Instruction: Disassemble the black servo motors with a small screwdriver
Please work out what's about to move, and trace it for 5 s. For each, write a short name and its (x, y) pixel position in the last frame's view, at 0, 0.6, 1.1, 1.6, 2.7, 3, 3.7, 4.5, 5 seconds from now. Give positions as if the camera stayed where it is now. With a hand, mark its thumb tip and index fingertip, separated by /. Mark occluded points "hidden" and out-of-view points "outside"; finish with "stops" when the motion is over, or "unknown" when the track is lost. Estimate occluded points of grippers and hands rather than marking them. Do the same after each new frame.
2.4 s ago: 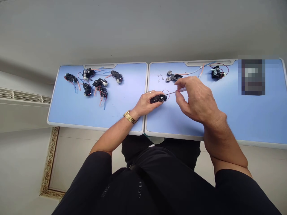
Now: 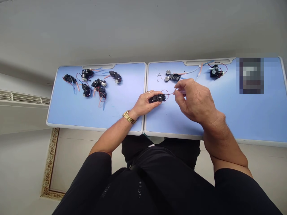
black servo motor with looped wire: (157, 99) (157, 99) (157, 99) (157, 98) (157, 99) (157, 99) (157, 99) (159, 101) (158, 91)
small red-handled screwdriver: (178, 93) (179, 91) (178, 91) (178, 93) (178, 91) (178, 93) (179, 91) (181, 86) (192, 79)
left hand: (160, 103)/(163, 95) (161, 103)/(164, 96) (161, 103)/(164, 95) (161, 103)/(164, 95) (161, 103)/(164, 96) (161, 104)/(164, 96) (161, 103)/(163, 95) (163, 104)/(166, 97) (162, 94)/(163, 89)
right hand: (177, 92)/(173, 89) (177, 93)/(172, 90) (176, 93)/(172, 90) (175, 92)/(172, 90) (176, 94)/(172, 89) (178, 92)/(174, 90) (179, 92)/(174, 89) (180, 87)/(175, 83) (191, 79)/(188, 74)

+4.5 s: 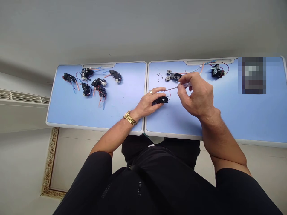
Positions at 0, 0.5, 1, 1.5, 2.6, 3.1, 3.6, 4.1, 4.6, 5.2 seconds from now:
black servo motor with looped wire: (160, 100) (159, 91) (156, 93) stops
small red-handled screwdriver: (183, 86) (194, 79) (199, 77) (189, 90) (176, 96) stops
left hand: (163, 104)/(167, 96) (163, 94)/(164, 89) (162, 98)/(162, 90) stops
right hand: (181, 86)/(177, 83) (193, 78)/(190, 74) (196, 76)/(193, 71) (187, 90)/(184, 90) (173, 96)/(170, 100) (175, 100)/(169, 103) (175, 99)/(169, 100) (175, 97)/(169, 97) (173, 97)/(171, 94) (173, 95)/(174, 98)

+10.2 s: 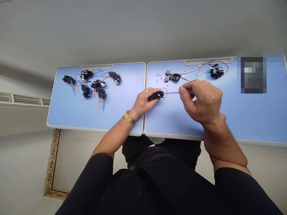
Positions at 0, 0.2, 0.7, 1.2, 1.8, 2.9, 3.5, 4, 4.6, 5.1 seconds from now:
black servo motor with looped wire: (156, 96) (157, 94) (154, 90) (143, 84) (139, 82) (140, 82) (138, 82) (138, 82) (151, 92) (154, 95)
small red-handled screwdriver: (183, 93) (186, 91) (187, 89) (182, 93) (167, 99) (174, 92) (169, 97) (173, 103) (183, 83) (180, 88)
left hand: (158, 99)/(162, 92) (155, 96)/(162, 90) (155, 93)/(163, 88) (148, 86)/(146, 79) (143, 82)/(142, 75) (145, 83)/(143, 77) (142, 80)/(140, 76) (142, 80)/(140, 75) (156, 97)/(155, 90) (159, 101)/(160, 91)
right hand: (183, 88)/(181, 96) (187, 86)/(183, 92) (187, 84)/(182, 90) (179, 91)/(182, 95) (159, 98)/(163, 99) (170, 83)/(168, 84) (160, 91)/(161, 95) (158, 95)/(163, 96) (184, 64)/(182, 71) (186, 81)/(179, 84)

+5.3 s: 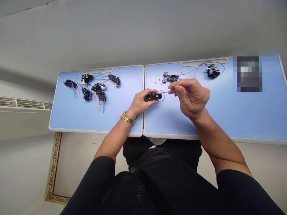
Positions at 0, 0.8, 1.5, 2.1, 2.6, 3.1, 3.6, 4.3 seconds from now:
small red-handled screwdriver: (175, 91) (171, 92) (172, 92) (169, 94) (169, 94) (170, 94) (169, 93) (171, 92)
right hand: (177, 87)/(172, 88) (169, 92)/(166, 92) (169, 91)/(166, 92) (165, 97)/(162, 97) (164, 100)/(161, 100) (167, 95)/(163, 94) (169, 91)/(167, 94) (170, 94)/(166, 89)

